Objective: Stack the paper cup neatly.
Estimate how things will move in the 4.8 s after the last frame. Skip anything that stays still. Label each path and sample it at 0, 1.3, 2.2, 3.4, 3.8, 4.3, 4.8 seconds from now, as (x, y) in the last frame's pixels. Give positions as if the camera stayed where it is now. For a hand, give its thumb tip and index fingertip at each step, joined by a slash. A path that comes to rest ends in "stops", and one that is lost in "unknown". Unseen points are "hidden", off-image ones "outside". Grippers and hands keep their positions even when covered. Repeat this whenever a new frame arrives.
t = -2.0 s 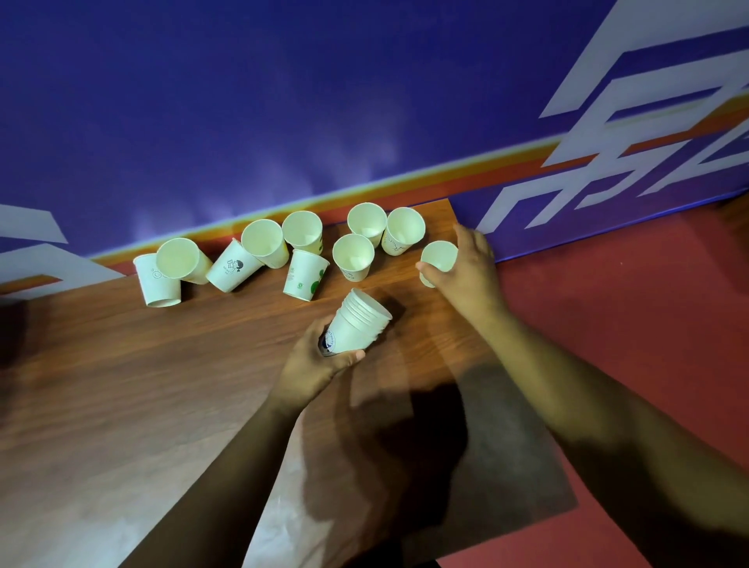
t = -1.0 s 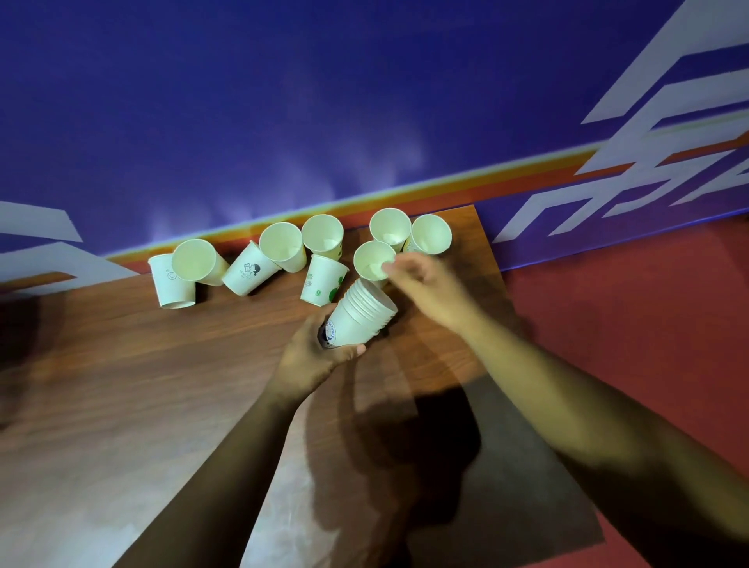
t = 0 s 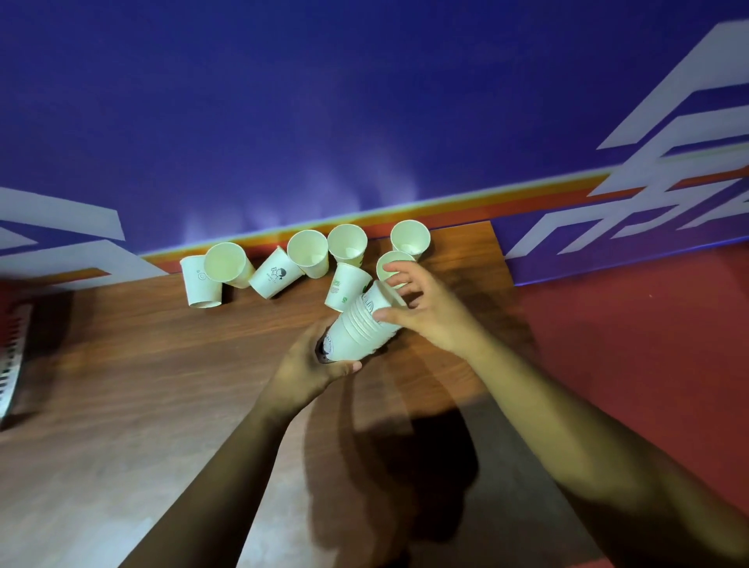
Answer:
stack of white paper cups: (356, 330) (309, 353) (290, 337) (306, 337) (280, 350) (262, 352) (250, 339)
white paper cup: (393, 266) (333, 330) hidden hidden hidden hidden hidden
white paper cup with green logo: (410, 239) (410, 239) (406, 268) hidden hidden hidden hidden
white paper cup with green leaf print: (346, 287) (346, 287) (346, 287) (347, 290) (347, 301) (298, 304) hidden
left hand: (356, 369)/(347, 324) (310, 395)/(302, 342) (296, 376)/(279, 335) (305, 381)/(293, 334) (283, 388)/(265, 346) (261, 390)/(250, 344) (254, 379)/(241, 338)
right hand: (372, 316)/(380, 273) (318, 349)/(330, 298) (412, 277)/(414, 266) (343, 281)/(349, 272) (354, 297)/(360, 295) (294, 304)/(305, 255) (259, 306)/(270, 291)

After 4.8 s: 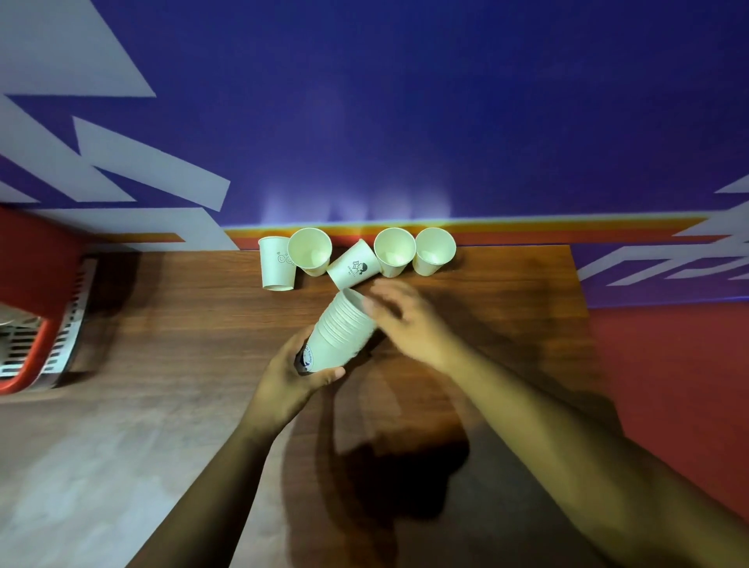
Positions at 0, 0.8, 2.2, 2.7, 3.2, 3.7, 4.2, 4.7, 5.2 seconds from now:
stack of white paper cups: (339, 334) (323, 342) (283, 339) (264, 347) (242, 354) (230, 361) (203, 353) (193, 350) (174, 347)
white paper cup: (433, 251) (420, 282) hidden hidden hidden hidden hidden hidden hidden
white paper cup: (394, 251) (394, 251) (360, 260) (288, 314) hidden hidden hidden hidden hidden
white paper cup with black cartoon: (353, 265) (353, 265) (353, 265) (353, 265) (354, 268) (309, 315) hidden hidden hidden
white paper cup with yellow mark: (311, 251) (311, 251) (311, 251) (311, 251) (311, 251) (311, 251) (309, 250) (256, 299) hidden
left hand: (339, 377)/(330, 331) (323, 384)/(310, 340) (285, 381)/(272, 338) (264, 393)/(255, 345) (237, 402)/(229, 354) (222, 408)/(215, 360) (200, 403)/(186, 357) (191, 397)/(177, 351) (172, 396)/(163, 354)
right hand: (365, 303)/(368, 288) (426, 286)/(430, 281) (377, 272)/(382, 266) (306, 325)/(318, 337) (357, 262)/(382, 257) (313, 308)/(313, 305) (283, 272)/(310, 248) (251, 301)/(252, 295) (269, 258)/(308, 251)

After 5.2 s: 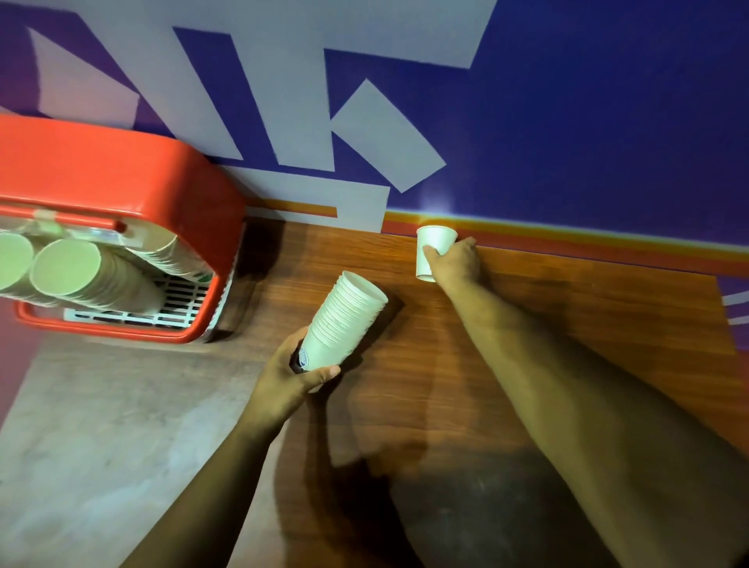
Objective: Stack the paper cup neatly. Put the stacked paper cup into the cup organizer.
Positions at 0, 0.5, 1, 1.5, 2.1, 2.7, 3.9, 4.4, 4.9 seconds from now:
stack of white paper cups: (342, 323) (295, 351) (147, 492) outside outside (91, 326) (153, 285) (155, 280) (146, 283)
white paper cup with faint drawing: (433, 253) (399, 324) (365, 404) (208, 436) outside hidden hidden hidden hidden
left hand: (341, 372)/(327, 328) (308, 396)/(283, 350) (203, 554)/(161, 458) outside outside (93, 379)/(89, 307) (46, 318)/outside (46, 302)/(16, 268) (4, 323)/outside
right hand: (424, 246)/(459, 245) (390, 325)/(419, 290) (354, 429)/(391, 352) (176, 478)/(224, 383) outside (77, 389)/(133, 322) (139, 318)/(197, 278) (139, 314)/(196, 277) (150, 317)/(207, 280)

